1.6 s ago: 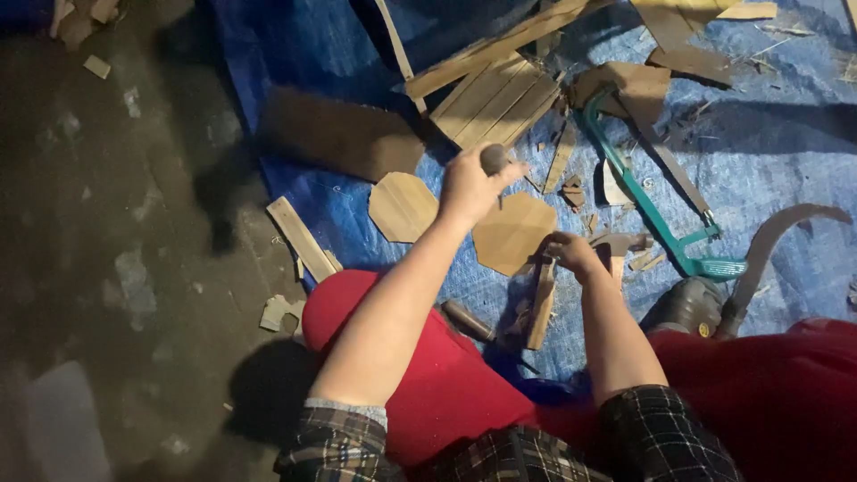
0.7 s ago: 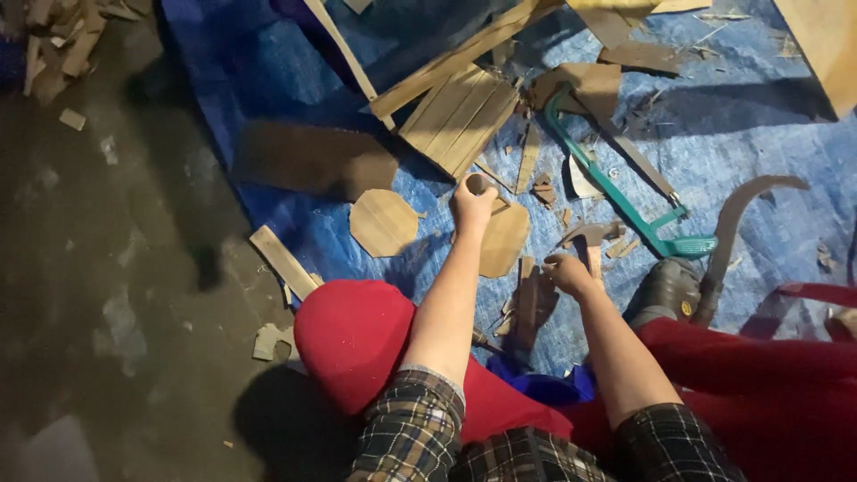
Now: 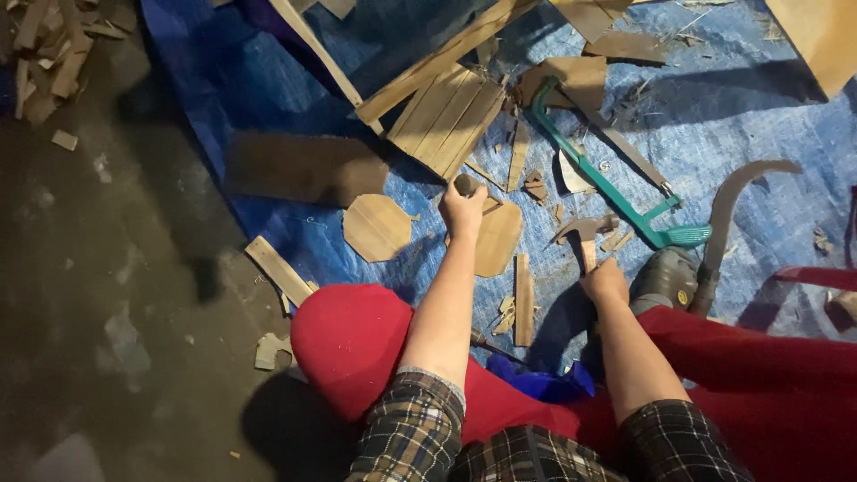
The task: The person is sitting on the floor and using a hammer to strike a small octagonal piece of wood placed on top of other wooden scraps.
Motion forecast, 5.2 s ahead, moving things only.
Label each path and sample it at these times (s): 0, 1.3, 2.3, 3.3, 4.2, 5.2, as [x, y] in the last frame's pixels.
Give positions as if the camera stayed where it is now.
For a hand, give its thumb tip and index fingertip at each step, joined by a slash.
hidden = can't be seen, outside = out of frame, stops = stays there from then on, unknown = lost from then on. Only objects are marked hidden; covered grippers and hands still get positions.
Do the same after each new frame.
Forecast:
claw hammer: [589, 252] [586, 240] [546, 212] [581, 186] stops
wooden-handled chisel: [469, 189] [472, 195] [506, 187] [515, 196] [524, 205] [524, 206]
left hand: [484, 187]/[464, 178] [488, 192]/[465, 184] [526, 193]/[506, 180] [526, 201]/[514, 199] [537, 210]/[525, 211] [539, 213]/[519, 199]
right hand: [583, 275]/[602, 272] [578, 257]/[590, 253] [541, 237]/[550, 230] [577, 211]/[574, 220] [572, 212]/[573, 221] [567, 216]/[569, 221]

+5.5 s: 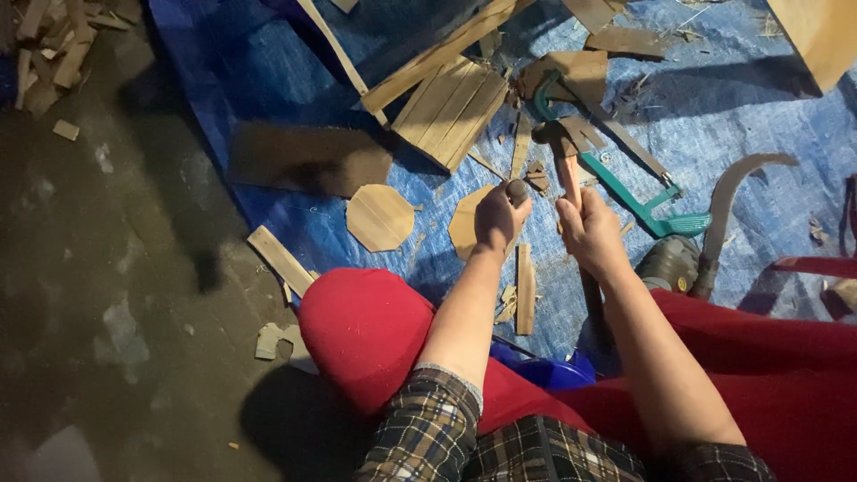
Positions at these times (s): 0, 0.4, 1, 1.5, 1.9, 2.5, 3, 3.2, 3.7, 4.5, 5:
claw hammer: [569, 171] [558, 175] [558, 196] [566, 210] [558, 212] [559, 219] [576, 201] [580, 200] [573, 203] [568, 208] [549, 215]
right hand: [561, 198]/[565, 206] [550, 206]/[556, 211] [557, 229]/[565, 226] [561, 238]/[570, 234] [554, 244]/[564, 244] [557, 238]/[569, 239] [572, 232]/[574, 239] [574, 230]/[574, 237] [570, 232]/[570, 238] [566, 235]/[567, 240] [557, 241]/[567, 249]

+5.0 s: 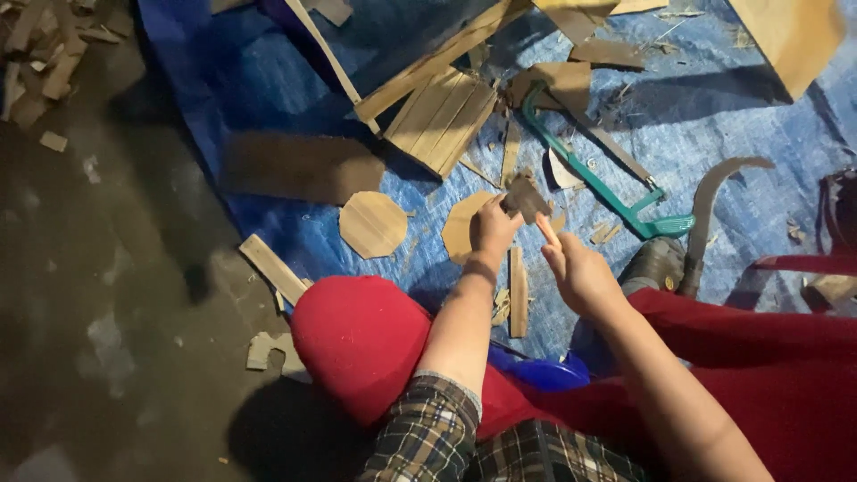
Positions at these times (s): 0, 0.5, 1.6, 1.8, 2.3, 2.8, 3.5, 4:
claw hammer: [540, 220] [546, 217] [537, 218] [544, 215] [560, 207] stops
wooden-handled chisel: [508, 206] [510, 206] [508, 204] [510, 203] [473, 208] [506, 196] [498, 195] [509, 198]
left hand: [518, 212]/[514, 208] [520, 211]/[512, 205] [512, 213]/[517, 204] [522, 206]/[516, 210] [479, 205]/[472, 209] [520, 203]/[513, 205] [516, 201]/[505, 200] [523, 203]/[507, 197]
right hand: [547, 245]/[557, 253] [550, 243]/[557, 247] [540, 242]/[553, 251] [545, 241]/[551, 257] [560, 231]/[554, 247] stops

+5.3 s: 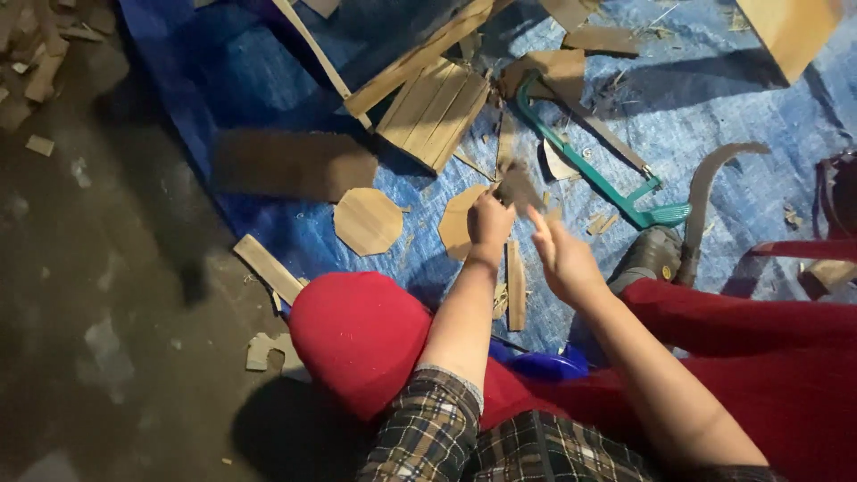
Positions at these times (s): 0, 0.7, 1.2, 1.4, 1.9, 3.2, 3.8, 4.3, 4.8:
claw hammer: [530, 212] [524, 214] [533, 207] [547, 201] [555, 198] [555, 199] [534, 206] stops
wooden-handled chisel: [501, 197] [493, 197] [496, 194] [482, 192] [473, 199] [485, 190] [503, 193] stops
left hand: [511, 200]/[504, 193] [496, 203]/[496, 193] [509, 199]/[498, 198] [500, 194]/[490, 198] [479, 198]/[467, 205] [501, 192]/[492, 196] [517, 203]/[504, 190] [516, 197]/[504, 187] [509, 191]/[505, 182]
right hand: [536, 232]/[539, 234] [531, 235]/[539, 244] [539, 228]/[538, 241] [551, 225]/[549, 241] [559, 222]/[551, 236] [560, 219]/[551, 235] [541, 230]/[543, 233] stops

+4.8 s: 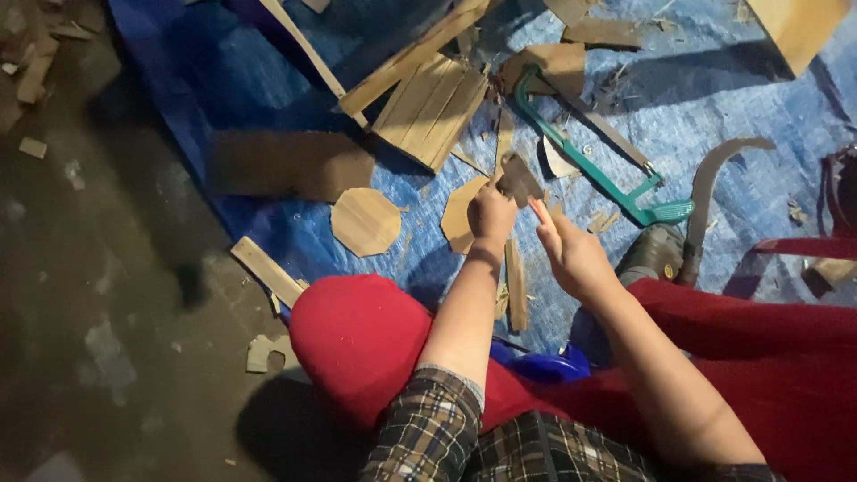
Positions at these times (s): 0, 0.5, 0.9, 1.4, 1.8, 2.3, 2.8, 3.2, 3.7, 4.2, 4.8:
claw hammer: [533, 202] [530, 203] [531, 206] [560, 192] [553, 194] [537, 201] [510, 201] stops
wooden-handled chisel: [502, 189] [499, 187] [499, 190] [474, 191] [480, 191] [486, 189] [488, 196] hidden hidden hidden hidden
left hand: [508, 190]/[504, 180] [504, 191]/[500, 180] [510, 192]/[504, 196] [490, 194]/[482, 199] [501, 190]/[491, 195] [503, 194]/[492, 201] stops
right hand: [540, 224]/[544, 229] [537, 228]/[542, 233] [536, 230]/[538, 243] [563, 214]/[553, 229] [558, 215]/[550, 231] [543, 226]/[538, 222] [521, 225]/[526, 237] [519, 226]/[525, 239] stops

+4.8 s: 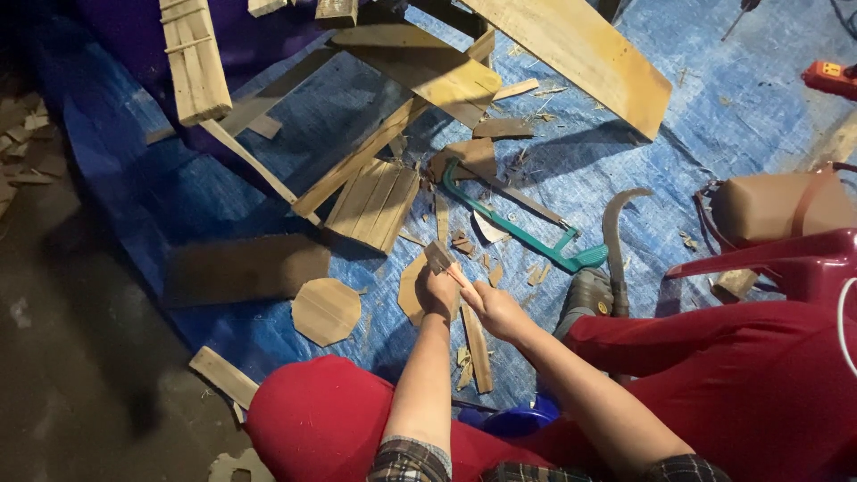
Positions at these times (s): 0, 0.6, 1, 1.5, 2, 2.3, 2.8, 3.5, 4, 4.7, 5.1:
claw hammer: [453, 272] [451, 271] [451, 271] [450, 271] [482, 266] [500, 249] [499, 251] [496, 252] [466, 279] [484, 265] [490, 261]
wooden-handled chisel: hidden hidden hidden hidden [440, 264] [419, 267] [423, 267] [438, 263] [439, 271] [432, 263] [456, 260]
left hand: [450, 265]/[448, 273] [452, 265]/[448, 272] [453, 264]/[449, 273] [450, 268]/[446, 272] [457, 264]/[448, 269] [434, 268]/[427, 276] [435, 270]/[426, 278] [452, 263]/[446, 269] [457, 272]/[449, 274] [449, 261]/[445, 269] [463, 258]/[459, 265]
right hand: [462, 291]/[472, 301] [462, 288]/[471, 300] [460, 288]/[472, 301] [463, 289]/[473, 302] [486, 288]/[495, 289] [503, 275]/[505, 287] [499, 276]/[501, 286] [497, 279]/[498, 288] [478, 297]/[484, 311] [496, 284]/[492, 301] [499, 280]/[494, 295]

